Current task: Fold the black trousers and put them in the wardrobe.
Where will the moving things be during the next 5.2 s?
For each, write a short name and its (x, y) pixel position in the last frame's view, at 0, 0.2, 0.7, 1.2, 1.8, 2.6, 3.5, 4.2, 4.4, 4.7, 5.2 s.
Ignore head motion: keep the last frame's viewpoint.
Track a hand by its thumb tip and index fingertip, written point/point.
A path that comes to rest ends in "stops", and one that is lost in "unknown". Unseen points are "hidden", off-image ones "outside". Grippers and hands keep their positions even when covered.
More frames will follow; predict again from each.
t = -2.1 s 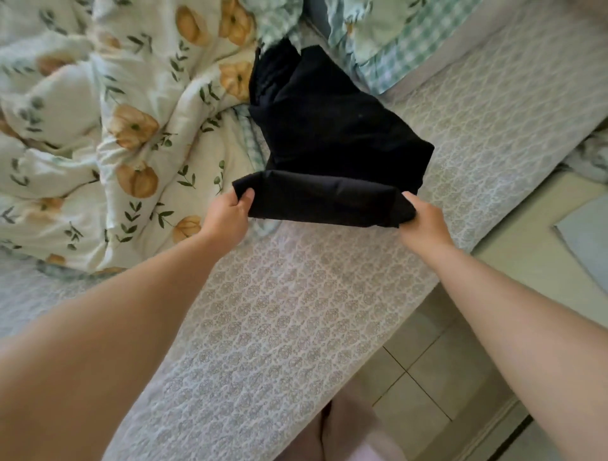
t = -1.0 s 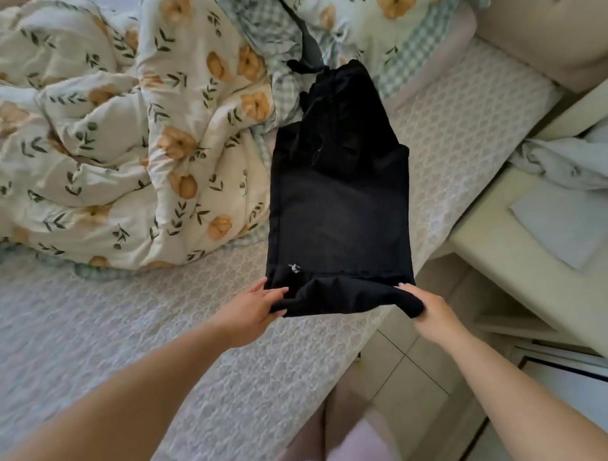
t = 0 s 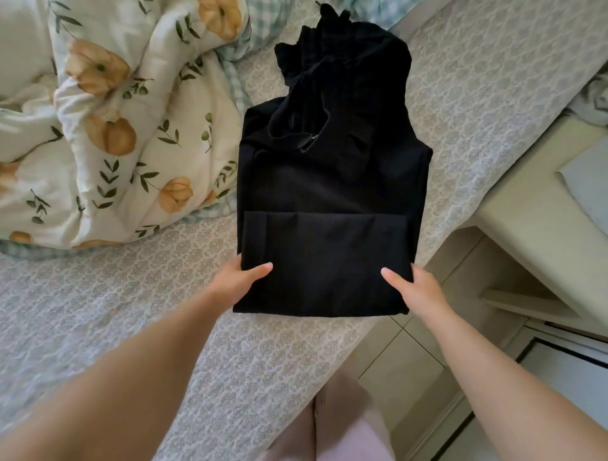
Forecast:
black trousers: (333, 185) (334, 187) (333, 189) (326, 219) (341, 204) (335, 170) (327, 150) (317, 146) (321, 152) (319, 163) (320, 180)
left hand: (273, 261)/(268, 251) (262, 274)/(262, 263) (257, 260)/(237, 268) (248, 295)/(230, 293) (332, 153)/(285, 172) (302, 73)/(291, 44) (304, 32)/(291, 46) (293, 122)/(273, 95) (285, 112)/(262, 90) (293, 183)/(275, 150) (281, 315)/(268, 257)
right hand: (383, 269)/(384, 263) (394, 281)/(394, 276) (393, 272)/(415, 275) (390, 307)/(409, 308) (357, 99)/(359, 72) (337, 62)/(340, 38) (342, 43)/(344, 51) (334, 140)/(327, 111) (351, 136)/(351, 101) (356, 180)/(362, 143) (343, 301)/(344, 253)

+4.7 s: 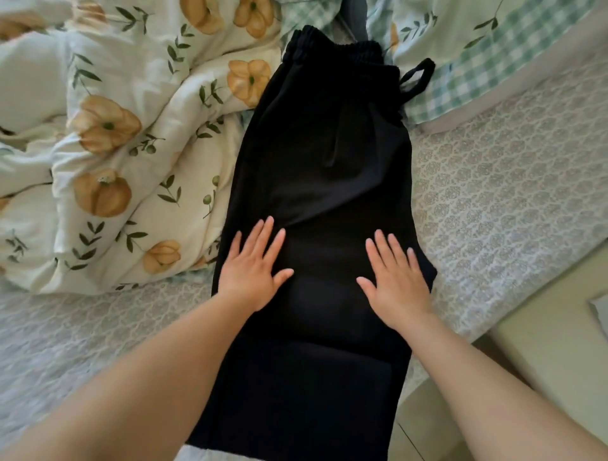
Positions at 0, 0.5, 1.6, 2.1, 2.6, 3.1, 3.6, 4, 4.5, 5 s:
black trousers: (323, 247) (321, 268) (314, 266) (327, 216) (322, 241) (322, 243) (317, 295) (312, 293) (313, 286) (315, 274)
left hand: (290, 263)/(279, 224) (242, 420)/(245, 343) (195, 354)/(207, 352) (233, 294)/(229, 283) (218, 341)/(201, 336) (237, 357)/(252, 318) (255, 437)/(255, 388) (267, 222)/(245, 192) (237, 175)/(236, 167) (347, 166)/(335, 143)
right hand: (360, 274)/(374, 235) (315, 422)/(330, 359) (386, 390)/(381, 388) (381, 312)/(386, 304) (381, 369)/(416, 358) (389, 378)/(373, 329) outside/(369, 418) (384, 231)/(393, 225) (378, 207)/(381, 216) (364, 165)/(362, 169)

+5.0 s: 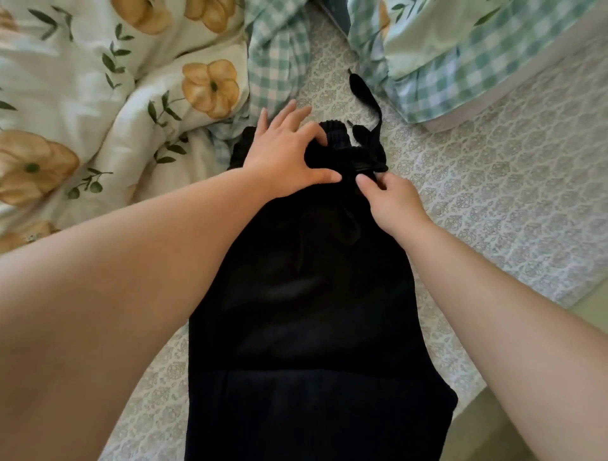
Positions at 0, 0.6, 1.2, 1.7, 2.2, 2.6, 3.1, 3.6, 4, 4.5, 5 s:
black trousers: (313, 304) (314, 291) (317, 290) (314, 293) (322, 296) (317, 324) (317, 324) (318, 325) (320, 324) outside (297, 410)
left hand: (340, 175)/(324, 147) (363, 131)/(348, 137) (355, 129)/(362, 120) (310, 159)/(291, 137) (302, 222)/(291, 179) (314, 266)/(307, 226) outside/(260, 390) outside/(239, 423) (221, 451)/(237, 438) outside (193, 436)/(180, 408)
right hand: (361, 171)/(358, 174) (365, 154)/(352, 166) (389, 148)/(381, 159) (352, 179)/(373, 144) (341, 218)/(346, 176) (319, 284)/(326, 243) outside/(336, 396) outside/(405, 440) outside/(414, 450) outside (386, 448)/(399, 434)

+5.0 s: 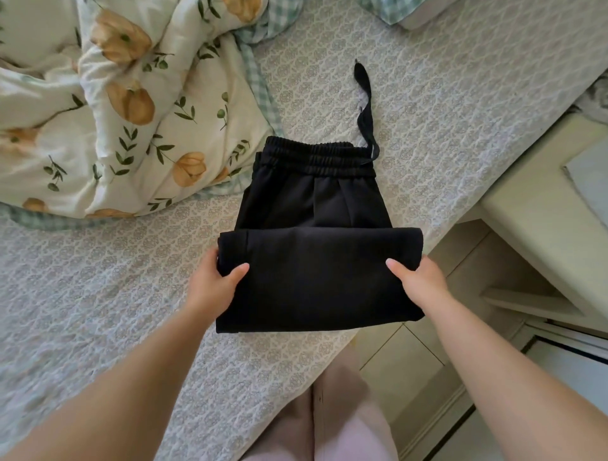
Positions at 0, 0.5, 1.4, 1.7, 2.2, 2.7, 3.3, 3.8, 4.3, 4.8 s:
black trousers: (319, 247) (319, 246) (321, 282) (321, 258) (327, 262) (335, 277) (335, 290) (326, 283) stops
left hand: (245, 259)/(231, 246) (279, 325)/(281, 269) (246, 283)/(268, 267) (315, 256)/(304, 200) (325, 247)/(312, 204) (315, 267)/(320, 257) (316, 287)/(315, 280) (305, 276)/(299, 254) (290, 268)/(284, 271) (293, 255)/(288, 255)
right hand: (388, 257)/(396, 256) (372, 310)/(349, 267) (393, 281)/(378, 279) (366, 211)/(368, 195) (352, 198)/(370, 203) (335, 201)/(339, 214) (303, 261)/(296, 268) (292, 220)/(280, 226) (253, 240)/(269, 272) (287, 246)/(307, 266)

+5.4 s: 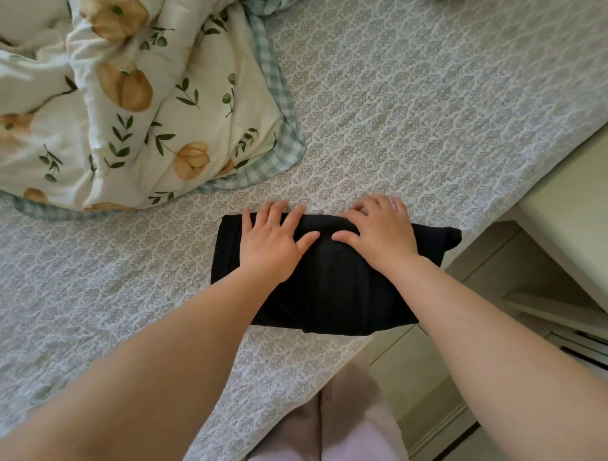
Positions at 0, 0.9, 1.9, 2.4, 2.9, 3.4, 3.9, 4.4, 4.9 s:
black trousers: (331, 276) (332, 270) (344, 271) (559, 444) outside outside hidden hidden hidden
left hand: (314, 230)/(299, 201) (273, 257)/(263, 259) (282, 249)/(266, 249) outside/(469, 352) unknown
right hand: (331, 231)/(340, 210) (387, 254)/(417, 242) (419, 265)/(398, 269) unknown

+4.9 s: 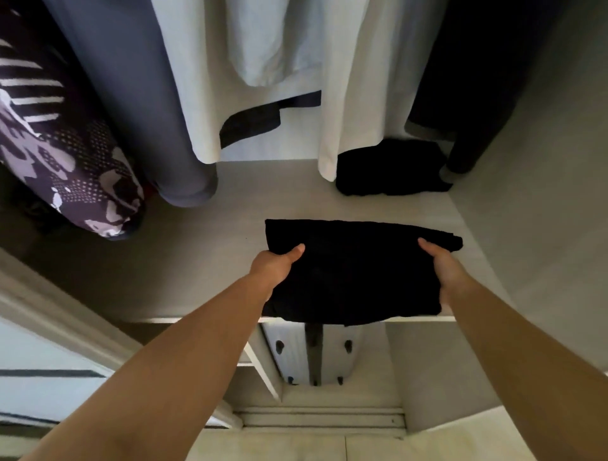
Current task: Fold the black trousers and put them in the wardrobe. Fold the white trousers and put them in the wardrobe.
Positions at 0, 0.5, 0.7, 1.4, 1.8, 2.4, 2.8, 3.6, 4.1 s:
black trousers: (359, 271) (355, 270) (361, 266) (389, 239) (390, 230) (392, 222) (378, 215) (378, 215) hidden
left hand: (303, 241)/(289, 258) (344, 308)/(335, 258) (349, 297)/(342, 249) (378, 261)/(377, 222) (379, 246)/(377, 211) (383, 227)/(383, 203) (341, 244)/(333, 217) outside/(82, 460) outside
right hand: (414, 239)/(404, 253) (359, 293)/(368, 257) (367, 284)/(374, 247) (405, 249)/(411, 220) (410, 248)/(413, 212) (407, 235)/(411, 208) (372, 253)/(367, 224) outside/(142, 423) outside

